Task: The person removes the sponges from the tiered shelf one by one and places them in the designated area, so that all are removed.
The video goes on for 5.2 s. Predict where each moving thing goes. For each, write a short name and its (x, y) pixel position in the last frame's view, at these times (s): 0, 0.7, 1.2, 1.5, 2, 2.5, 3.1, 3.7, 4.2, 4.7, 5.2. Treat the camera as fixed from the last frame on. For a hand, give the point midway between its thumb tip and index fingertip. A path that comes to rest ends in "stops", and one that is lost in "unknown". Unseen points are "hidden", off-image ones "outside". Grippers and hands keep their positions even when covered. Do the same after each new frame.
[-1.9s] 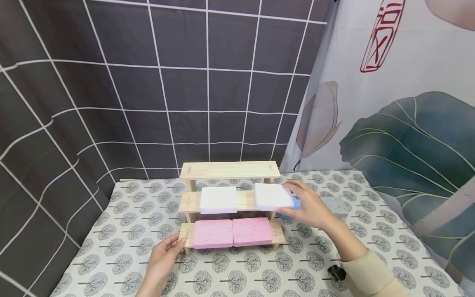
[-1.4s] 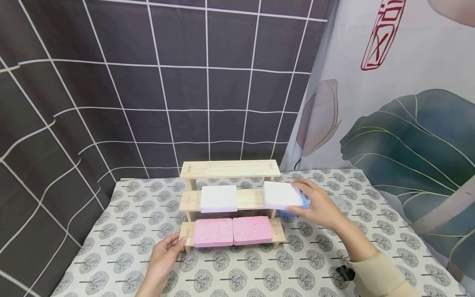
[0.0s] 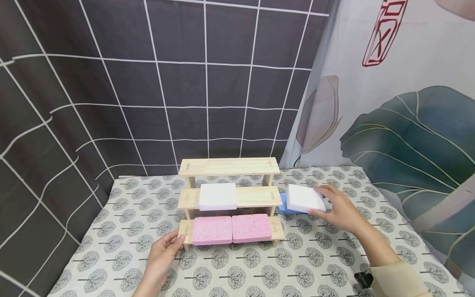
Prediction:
white sponge: (305, 198) (302, 215) (300, 222) stops
right hand: (315, 200) (311, 216) (308, 225) (308, 225) (301, 201) (282, 190) (259, 190) (244, 194) (235, 194) (230, 196) (239, 198)

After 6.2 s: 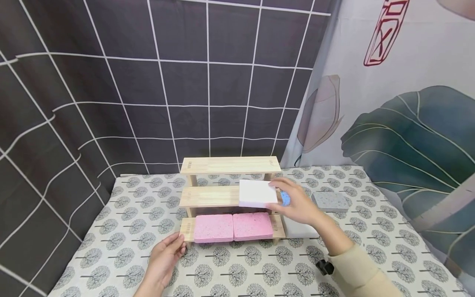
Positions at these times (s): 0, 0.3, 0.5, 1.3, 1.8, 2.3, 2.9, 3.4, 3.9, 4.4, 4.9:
white sponge: (258, 192) (265, 192) (268, 192) (287, 194) (300, 194) (314, 197) (327, 204) (338, 210) (345, 220) stops
right hand: (271, 195) (278, 196) (282, 196) (300, 196) (313, 197) (325, 201) (338, 208) (349, 213) (354, 222) (356, 222) (348, 205)

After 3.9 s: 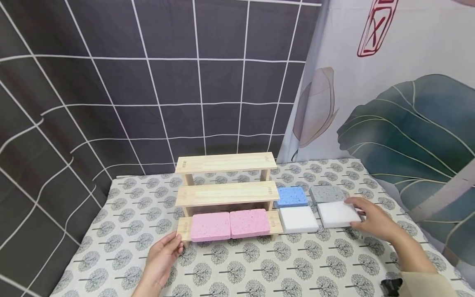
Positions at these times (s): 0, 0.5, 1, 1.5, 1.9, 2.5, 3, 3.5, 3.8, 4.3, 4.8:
pink sponge: (249, 223) (249, 223) (249, 223) (249, 223) (249, 223) (249, 223) (249, 223) (249, 223) (250, 223) (250, 224) (260, 224)
right hand: (351, 216) (353, 216) (345, 199) (323, 195) (313, 195) (294, 204) (279, 215) (267, 220) (261, 222) (260, 225) (269, 225)

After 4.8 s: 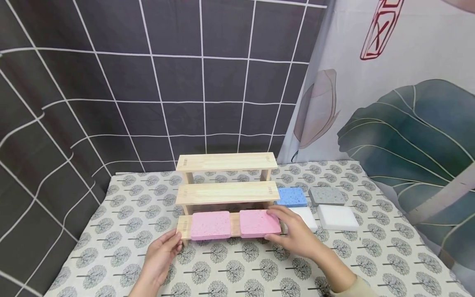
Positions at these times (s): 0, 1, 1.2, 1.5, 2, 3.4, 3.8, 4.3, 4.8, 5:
pink sponge: (260, 224) (284, 225) (291, 225) (301, 226) (309, 234) (305, 256) stops
right hand: (269, 225) (294, 229) (300, 230) (310, 232) (318, 239) (314, 239) (294, 221) (258, 219) (244, 216) (241, 217)

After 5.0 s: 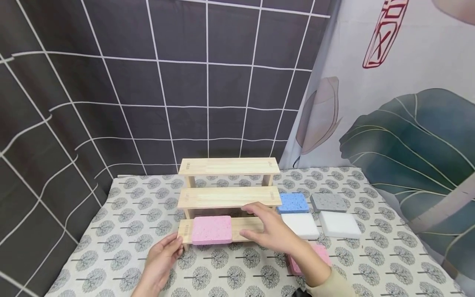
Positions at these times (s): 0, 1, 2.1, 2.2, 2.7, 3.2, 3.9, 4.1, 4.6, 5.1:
pink sponge: (212, 229) (212, 230) (214, 231) (215, 231) (227, 230) (237, 227) (258, 224) (264, 224) (289, 223) (303, 225)
right hand: (243, 222) (222, 234) (219, 235) (220, 236) (233, 235) (244, 234) (265, 233) (272, 233) (298, 230) (312, 233)

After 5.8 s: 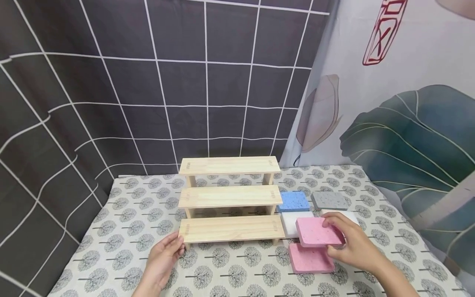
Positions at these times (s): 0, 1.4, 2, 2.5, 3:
pink sponge: (320, 232) (344, 241) (352, 248) stops
right hand: (330, 241) (356, 250) (364, 255) (363, 259) (365, 262)

